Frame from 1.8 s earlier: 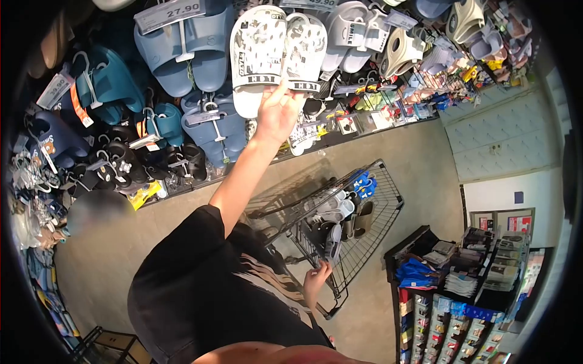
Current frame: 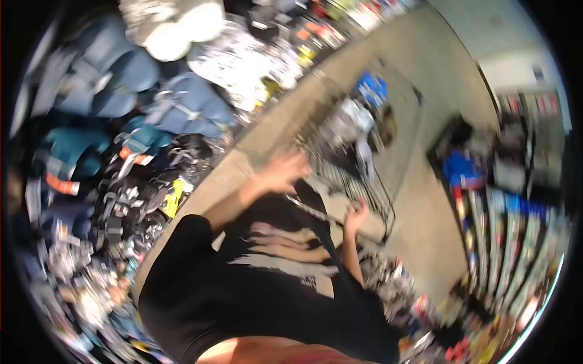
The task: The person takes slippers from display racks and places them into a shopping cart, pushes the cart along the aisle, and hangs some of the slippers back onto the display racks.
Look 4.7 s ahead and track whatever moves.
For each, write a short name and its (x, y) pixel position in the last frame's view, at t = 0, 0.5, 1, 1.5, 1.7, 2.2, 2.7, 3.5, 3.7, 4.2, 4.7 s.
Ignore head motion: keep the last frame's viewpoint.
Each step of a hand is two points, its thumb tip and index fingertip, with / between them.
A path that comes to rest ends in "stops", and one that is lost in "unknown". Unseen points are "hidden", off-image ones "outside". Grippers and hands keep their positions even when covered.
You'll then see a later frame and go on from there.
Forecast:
wire shopping cart: (360, 155) (353, 148) (367, 154) (395, 159) (400, 159) (391, 156) (387, 145) (424, 87) (426, 77) (439, 82) (465, 81)
light grey SMILE slippers: (365, 159) (365, 159) (365, 159) (365, 159) (365, 159) (365, 159) (365, 159) (396, 114) (399, 113) (420, 99) (439, 65)
left hand: (297, 186)/(311, 165) (293, 190)/(306, 185) (319, 191)/(321, 187) (352, 193)/(345, 189) (360, 194)/(353, 191) (351, 195)/(350, 187) (345, 173)/(341, 167) (369, 115)/(369, 112) (377, 110)/(373, 108) (391, 99)/(389, 98) (431, 87)/(425, 72)
right hand: (352, 205)/(360, 200) (353, 208)/(362, 199) (371, 201)/(379, 192) (409, 194)/(415, 188) (412, 193)/(419, 187) (404, 198)/(408, 192) (398, 189)/(398, 191) (393, 119)/(395, 114) (393, 117)/(396, 113) (431, 101)/(429, 101) (464, 69)/(468, 65)

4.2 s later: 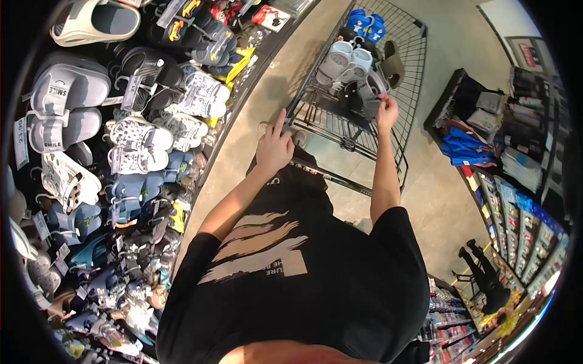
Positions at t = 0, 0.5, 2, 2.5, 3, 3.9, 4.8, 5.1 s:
wire shopping cart: (360, 96) (365, 132) (359, 105) (358, 106) (358, 109) (353, 106) (375, 101) (373, 77)
light grey SMILE slippers: (373, 93) (321, 93) (66, 144) (53, 161) (56, 147) (59, 122) (67, 122) (67, 122)
left hand: (288, 140)/(287, 138) (305, 146)/(299, 112) (61, 168)/(62, 149) (55, 186)/(51, 171) (56, 171)/(54, 157) (68, 151)/(68, 136) (298, 161)/(305, 150) (311, 147)/(306, 134)
right hand: (382, 100)/(380, 99) (362, 102)/(378, 82) (309, 142)/(316, 131) (308, 143)/(315, 132) (309, 144)/(316, 133) (310, 142)/(315, 132) (385, 161)/(390, 155) (384, 147)/(392, 144)

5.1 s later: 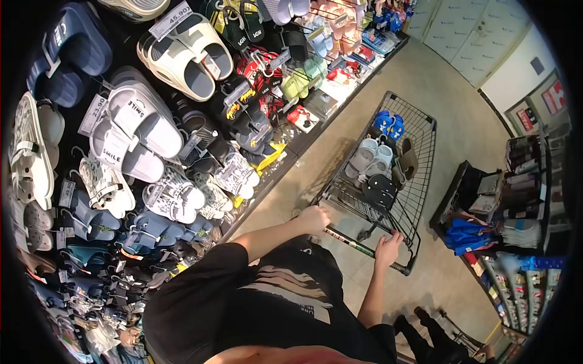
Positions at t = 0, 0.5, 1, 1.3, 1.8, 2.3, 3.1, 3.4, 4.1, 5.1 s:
wire shopping cart: (381, 177) (391, 160) (398, 152) (409, 139) (408, 140) (406, 145) (405, 141) (404, 134) stops
black striped LGH flip-flops: (380, 191) (380, 191) (380, 191) (380, 191) (397, 167) (395, 173) (412, 148) (399, 128) (346, 115) (296, 67)
left hand: (326, 233)/(324, 222) (353, 198)/(356, 178) (361, 178)/(360, 165) (371, 168)/(363, 164) (373, 164)/(369, 159) (371, 166)/(369, 159) (373, 161)/(371, 158) (383, 137)/(383, 130) (338, 101)/(337, 96) (279, 34)/(278, 34)
right hand: (387, 235)/(394, 233) (397, 211)/(405, 207) (408, 188)/(411, 187) (397, 155)/(397, 156) (380, 156)/(380, 155) (383, 156)/(380, 152) (422, 148)/(423, 150) (413, 125)/(414, 126) (353, 97)/(356, 98) (359, 118)/(357, 110)

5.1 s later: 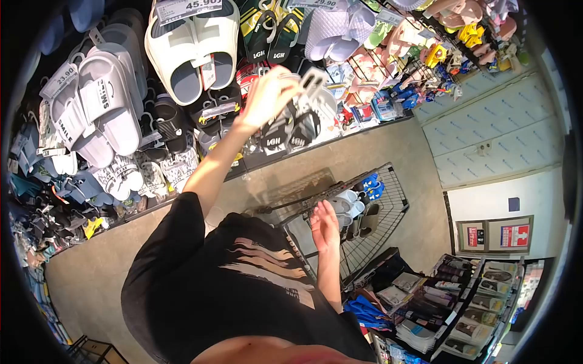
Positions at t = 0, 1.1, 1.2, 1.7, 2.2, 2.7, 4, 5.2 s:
wire shopping cart: (351, 223) (346, 225) (347, 225) (351, 225) (354, 214) (376, 212) (385, 207) (445, 184)
black striped LGH flip-flops: (291, 127) (288, 49) (290, 51) (277, 54) stops
grey slide slippers: (340, 212) (340, 212) (340, 212) (340, 212) (340, 212) (340, 212) (346, 214) (413, 164)
left hand: (298, 92)/(298, 89) (285, 13)/(278, 7) (285, 18)/(283, 7) (320, 138)/(327, 118) (307, 235)/(314, 225) (312, 232)/(315, 225) (313, 231)/(314, 226) (386, 176)/(386, 167)
right hand: (318, 213)/(322, 203) (314, 255)/(321, 248) (315, 255)/(322, 249) (316, 256)/(321, 248) (346, 238)/(343, 237) (353, 222)/(357, 219) (349, 220)/(348, 218) (434, 172)/(441, 164)

